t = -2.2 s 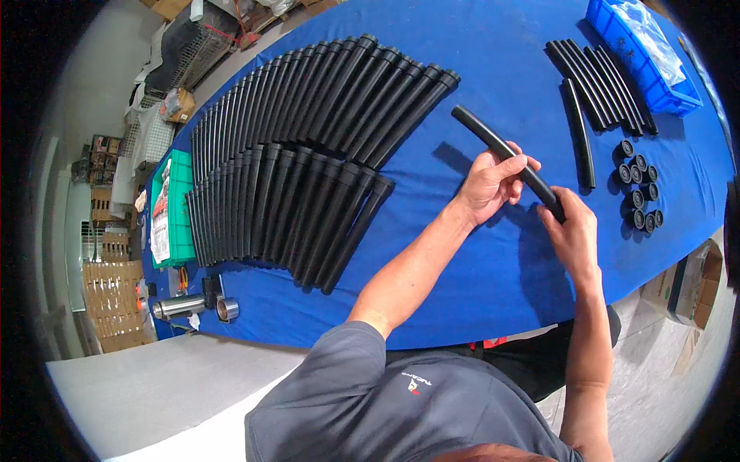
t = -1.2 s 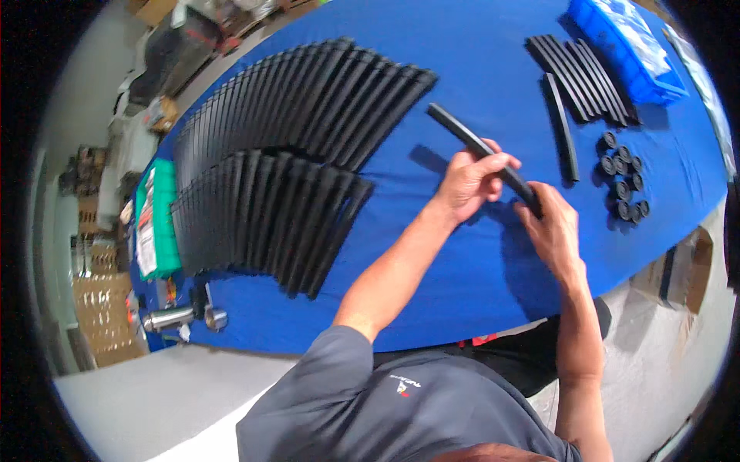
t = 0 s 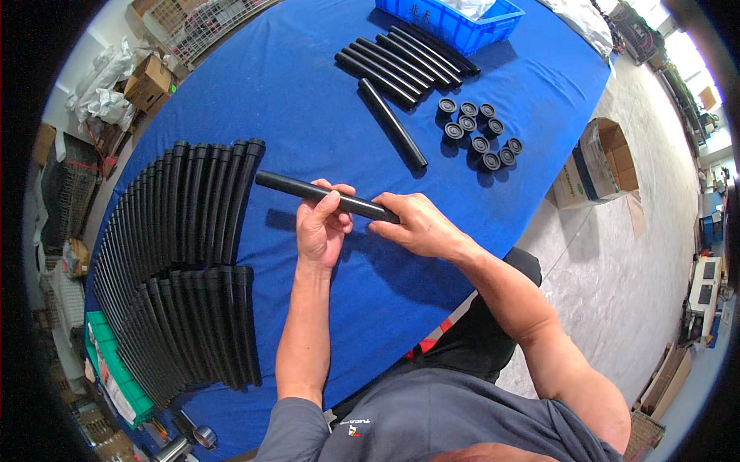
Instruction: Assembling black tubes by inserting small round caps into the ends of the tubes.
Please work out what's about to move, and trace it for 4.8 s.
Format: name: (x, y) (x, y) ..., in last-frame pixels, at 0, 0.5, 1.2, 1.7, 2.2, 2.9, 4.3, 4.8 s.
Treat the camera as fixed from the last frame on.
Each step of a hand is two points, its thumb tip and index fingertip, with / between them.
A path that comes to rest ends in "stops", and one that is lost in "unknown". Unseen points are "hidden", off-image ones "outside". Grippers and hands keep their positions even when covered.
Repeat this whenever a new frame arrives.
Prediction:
black tube with end cap: (331, 198) (327, 196) (330, 198) (332, 196) (329, 200) (323, 203) (165, 324) (166, 326)
left hand: (332, 192)/(328, 183) (326, 190)/(326, 182) (324, 192)/(327, 182) (329, 188)/(329, 181) (321, 191)/(324, 182) (333, 205)/(327, 188) (186, 311)/(173, 306) (193, 314)/(174, 307)
right hand: (375, 226)/(376, 212) (375, 222)/(378, 205) (375, 235)/(379, 221) (378, 223)/(377, 203) (380, 227)/(376, 202) (368, 242)/(379, 231) (360, 254)/(352, 224) (360, 253)/(352, 225)

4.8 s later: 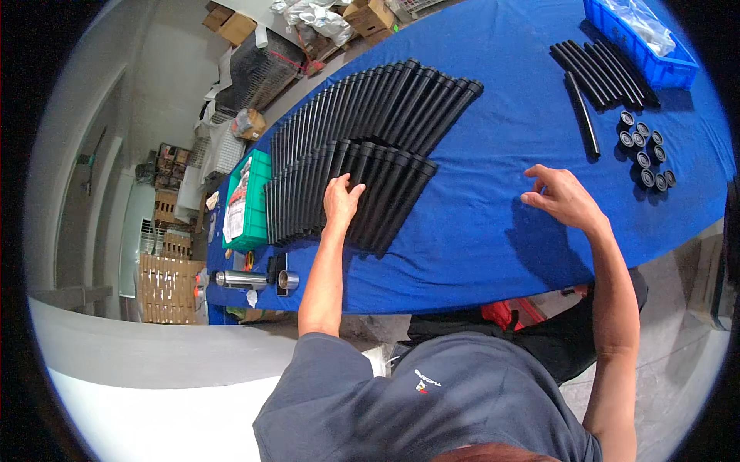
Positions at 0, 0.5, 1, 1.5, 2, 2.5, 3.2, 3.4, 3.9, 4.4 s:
black tube: (583, 113) (583, 113) (583, 113) (583, 113) (583, 113) (581, 114) (508, 214) (500, 233) (480, 227) (478, 237)
small round black cap: (624, 140) (624, 140) (623, 139) (536, 101) (523, 114) stops
left hand: (361, 186)/(347, 174) (482, 132)/(478, 117) (617, 151)/(610, 131) (535, 106)/(527, 88) (514, 122)/(495, 90) (580, 132)/(586, 130) (497, 225)/(498, 158) (497, 244)/(483, 179) (456, 249)/(450, 230) (458, 258)/(453, 235)
right hand: (527, 196)/(529, 175) (512, 218)/(521, 205) (515, 218)/(509, 196) (514, 222)/(518, 212) (511, 222)/(517, 211) (514, 224)/(518, 212) (503, 252)/(500, 200) (486, 260)/(474, 219) (483, 236)/(475, 221) (485, 256)/(472, 235)

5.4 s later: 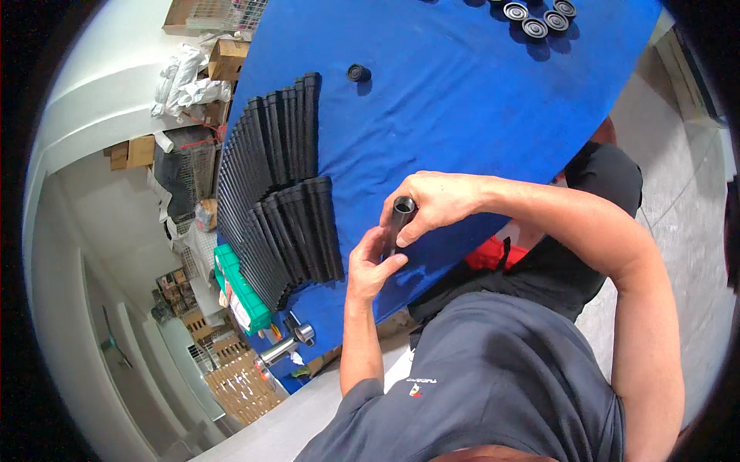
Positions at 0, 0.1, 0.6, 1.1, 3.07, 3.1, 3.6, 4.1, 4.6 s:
black tube: (395, 229) (388, 222) (385, 211) (397, 224) (396, 251) stops
left hand: (399, 252)/(391, 228) (395, 247)/(385, 226) (376, 230)/(396, 238) (402, 236)/(385, 219) (391, 259)/(394, 239) (391, 260)/(394, 238) (401, 272)/(405, 245) (398, 270)/(401, 242) (391, 265)/(403, 250)
right hand: (403, 245)/(389, 226) (401, 248)/(387, 214) (413, 210)/(395, 199) (417, 230)/(398, 218) (411, 253)/(394, 247) (411, 253)/(394, 247) (414, 261)/(401, 257) (411, 261)/(397, 254) (408, 257)/(397, 253)

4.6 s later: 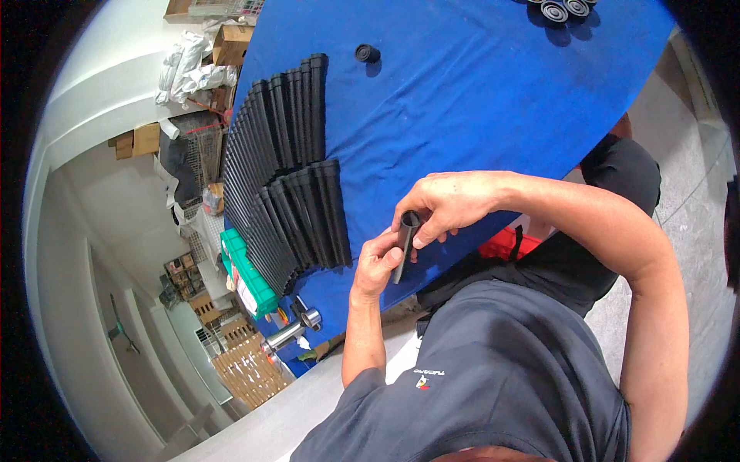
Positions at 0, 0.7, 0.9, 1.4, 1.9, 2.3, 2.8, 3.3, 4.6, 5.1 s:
black tube: (405, 244) (398, 111) (370, 121) (343, 76) (397, 78) (378, 82) (372, 80) (378, 77) (391, 68) (398, 60)
small round black cap: (367, 54) (367, 54) (367, 54) (367, 54) (446, 52) (453, 42) (439, 51) (442, 56) (455, 60) (458, 61)
left hand: (401, 252)/(413, 236) (385, 133)/(378, 128) (376, 118)/(402, 105) (343, 55)/(359, 70) (419, 68)/(437, 81) (357, 78)/(397, 64) (406, 67)/(395, 58) (412, 64)/(403, 59) (384, 61)/(386, 63) (391, 55)/(391, 53)
right hand: (419, 245)/(408, 241) (413, 119)/(421, 109) (402, 114)/(400, 117) (422, 54)/(434, 30) (445, 67)/(456, 54) (462, 59)/(449, 40) (444, 63)/(439, 47) (449, 72)/(444, 50) (450, 75)/(452, 60) (459, 72)/(451, 50)

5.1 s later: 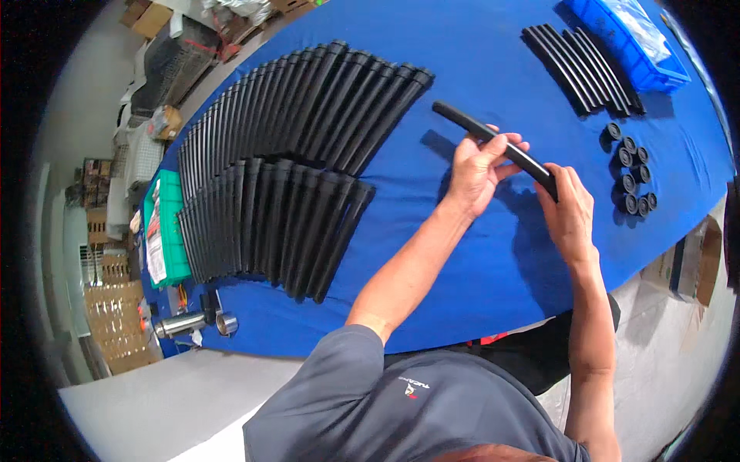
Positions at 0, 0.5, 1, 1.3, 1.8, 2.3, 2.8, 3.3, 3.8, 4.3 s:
small round black cap: (554, 188) (554, 191) (538, 190) (541, 193) hidden hidden hidden hidden hidden hidden
left hand: (501, 135)/(495, 130) (510, 140)/(502, 134) (494, 140)/(490, 134) (495, 142)/(495, 130) (496, 142)/(496, 132) (496, 144)/(496, 136) (499, 145)/(497, 135) (487, 143)/(490, 134) stops
right hand: (536, 188)/(544, 170) (537, 191)/(543, 178) (525, 192)/(533, 179) (523, 195)/(536, 194) (521, 192)/(534, 184) (522, 192)/(533, 186) (520, 198)/(531, 192) (514, 194)/(523, 189) (515, 193)/(525, 180) (520, 200)/(527, 190)

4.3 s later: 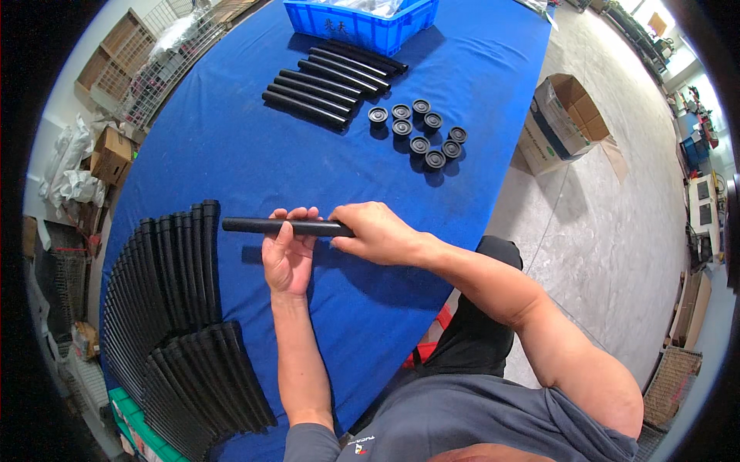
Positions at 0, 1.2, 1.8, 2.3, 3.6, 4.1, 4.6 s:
black tube: (288, 226) (289, 230) (280, 228) (283, 226) (291, 223) (293, 222) (295, 205)
left hand: (284, 224)/(285, 211) (284, 226)/(281, 215) (284, 221)/(285, 216) (287, 217)/(289, 214) (283, 217)/(285, 212) (293, 213)/(293, 210) (301, 199)/(299, 201)
right hand: (341, 245)/(341, 230) (339, 245)/(344, 228) (343, 229)/(343, 219) (343, 227)/(344, 220) (333, 238)/(331, 217) (344, 239)/(344, 221) (350, 213)/(342, 196)

